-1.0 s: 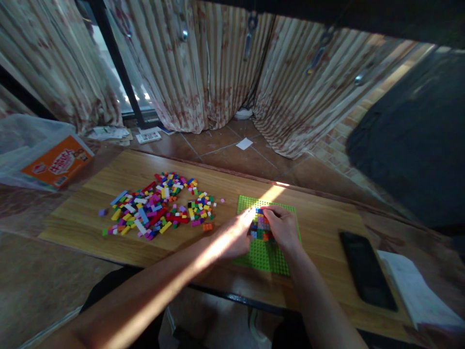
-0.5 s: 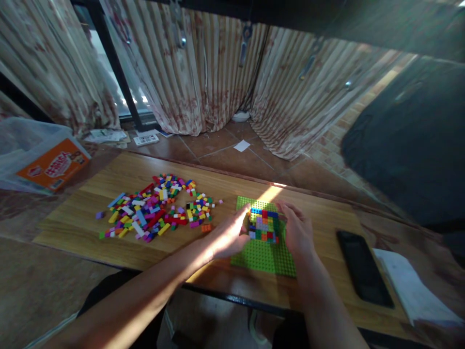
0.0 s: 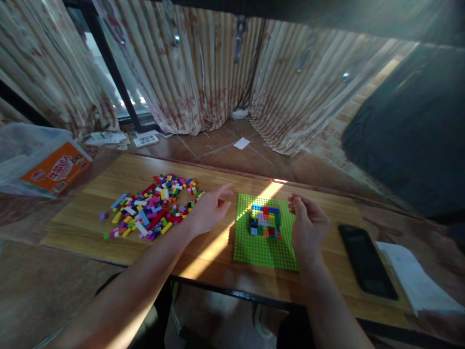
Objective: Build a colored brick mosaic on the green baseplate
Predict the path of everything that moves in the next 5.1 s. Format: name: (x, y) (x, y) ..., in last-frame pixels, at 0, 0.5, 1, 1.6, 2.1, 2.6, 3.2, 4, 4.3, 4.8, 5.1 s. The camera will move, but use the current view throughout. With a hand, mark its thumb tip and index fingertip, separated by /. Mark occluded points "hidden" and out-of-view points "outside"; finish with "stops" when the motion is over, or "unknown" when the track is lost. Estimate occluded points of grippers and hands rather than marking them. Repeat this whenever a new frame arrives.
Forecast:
orange brick: (208, 226) (207, 226) (216, 230) (289, 219) (280, 229) stops
left hand: (228, 203)/(233, 184) (217, 192)/(222, 180) (225, 199)/(230, 190) (233, 209)/(242, 203) (232, 210)/(240, 204) (231, 209)/(240, 205) (232, 211)/(239, 207) (224, 203)/(231, 196) (225, 204)/(232, 198) (228, 206)/(234, 199) (218, 196)/(225, 189)
right hand: (298, 199)/(292, 197) (214, 235)/(205, 227) (221, 234)/(213, 227) (292, 225)/(289, 219) (275, 229)/(280, 224) (285, 219)/(283, 219) (279, 222)/(278, 222) (282, 222)/(278, 221) (279, 230)/(275, 223) stops

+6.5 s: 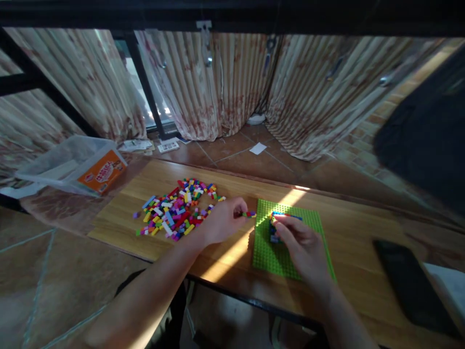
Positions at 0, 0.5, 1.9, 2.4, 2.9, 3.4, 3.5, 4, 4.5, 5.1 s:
small purple brick: (251, 213) (276, 221) (267, 214) (271, 219) (277, 225) (281, 231) (281, 230) (294, 236) stops
left hand: (247, 218)/(245, 217) (275, 227)/(274, 230) (268, 219)/(266, 223) (270, 223)/(268, 226) (275, 232)/(275, 232) (280, 235)/(275, 243) (280, 234)/(273, 243) (274, 229)/(274, 231) stops
right hand: (277, 224)/(274, 220) (280, 225)/(275, 225) (299, 237)/(297, 237) (296, 237)/(298, 237) (299, 230)/(294, 227) (286, 232)/(280, 231) (286, 232)/(280, 230) (297, 238)/(293, 238) (297, 236)/(296, 238) (298, 235)/(297, 235)

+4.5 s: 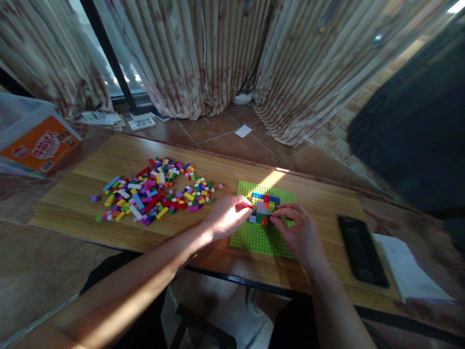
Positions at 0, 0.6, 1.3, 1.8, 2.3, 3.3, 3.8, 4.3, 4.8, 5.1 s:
left hand: (252, 211)/(251, 213) (251, 211)/(252, 212) (254, 215)/(254, 215) (260, 213)/(258, 219) (254, 208)/(253, 212) (255, 212)/(254, 218) (255, 212)/(254, 216) (256, 214)/(254, 220) (258, 220)/(254, 226) (260, 219)/(252, 227)
right hand: (273, 216)/(272, 218) (274, 214)/(273, 215) (273, 212)/(269, 209) (263, 214)/(259, 213) (282, 220)/(277, 219) (275, 220)/(274, 220) (277, 220)/(276, 219) (276, 220)/(275, 220) (262, 216)/(256, 211) (260, 215)/(257, 213)

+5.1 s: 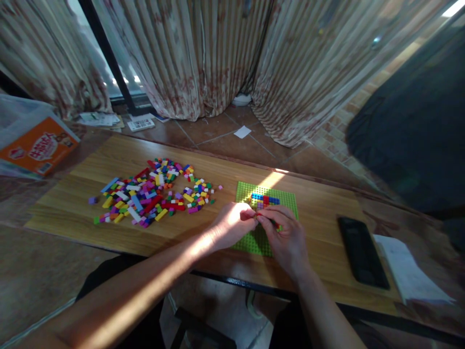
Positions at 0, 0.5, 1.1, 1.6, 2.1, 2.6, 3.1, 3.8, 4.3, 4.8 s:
left hand: (260, 221)/(252, 228) (252, 213)/(251, 215) (252, 215)/(252, 215) (253, 215)/(252, 215) (254, 217)/(253, 218) (252, 218)/(254, 216) (255, 220)/(257, 209) (247, 212)/(252, 211) (249, 215)/(254, 216) (249, 217)/(256, 217)
right hand: (260, 216)/(257, 215) (278, 220)/(272, 218) (273, 220)/(271, 222) (273, 218)/(274, 219) (273, 217)/(273, 219) (276, 215)/(274, 216) (259, 217)/(256, 215) (272, 217)/(268, 215) stops

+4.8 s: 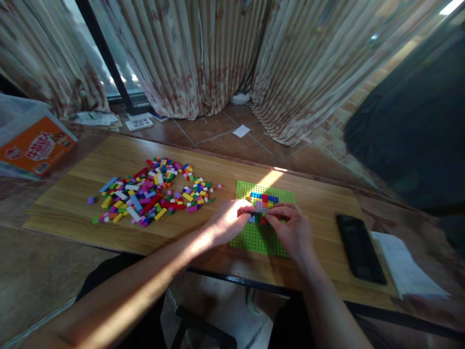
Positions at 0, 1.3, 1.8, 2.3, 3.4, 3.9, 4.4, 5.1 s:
left hand: (249, 216)/(256, 216) (251, 215)/(254, 213) (255, 221)/(259, 220) (255, 228)/(261, 220) stops

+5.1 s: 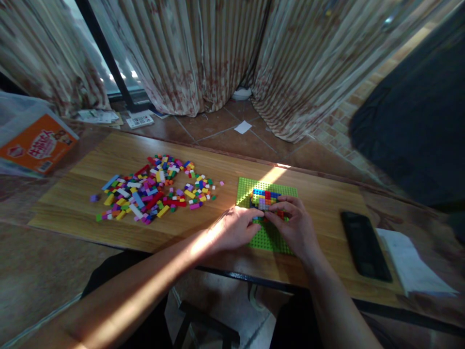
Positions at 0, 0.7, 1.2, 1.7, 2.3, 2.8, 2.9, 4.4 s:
magenta brick: (194, 207) (194, 207) (194, 207) (194, 207) (196, 206) (227, 204) (240, 209) (275, 220)
left hand: (259, 226)/(265, 219) (258, 222)/(267, 210) (257, 224)/(266, 214) (246, 212)/(248, 209) (192, 206)/(194, 208) (226, 208)/(224, 208) (242, 212)/(238, 213) (255, 219)/(262, 214)
right hand: (267, 211)/(269, 211) (292, 200)/(290, 204) (284, 200)/(282, 205) (274, 206)/(278, 200) (275, 205)/(277, 200) (276, 203)/(276, 198) (276, 204)/(276, 199) (277, 222)/(276, 221)

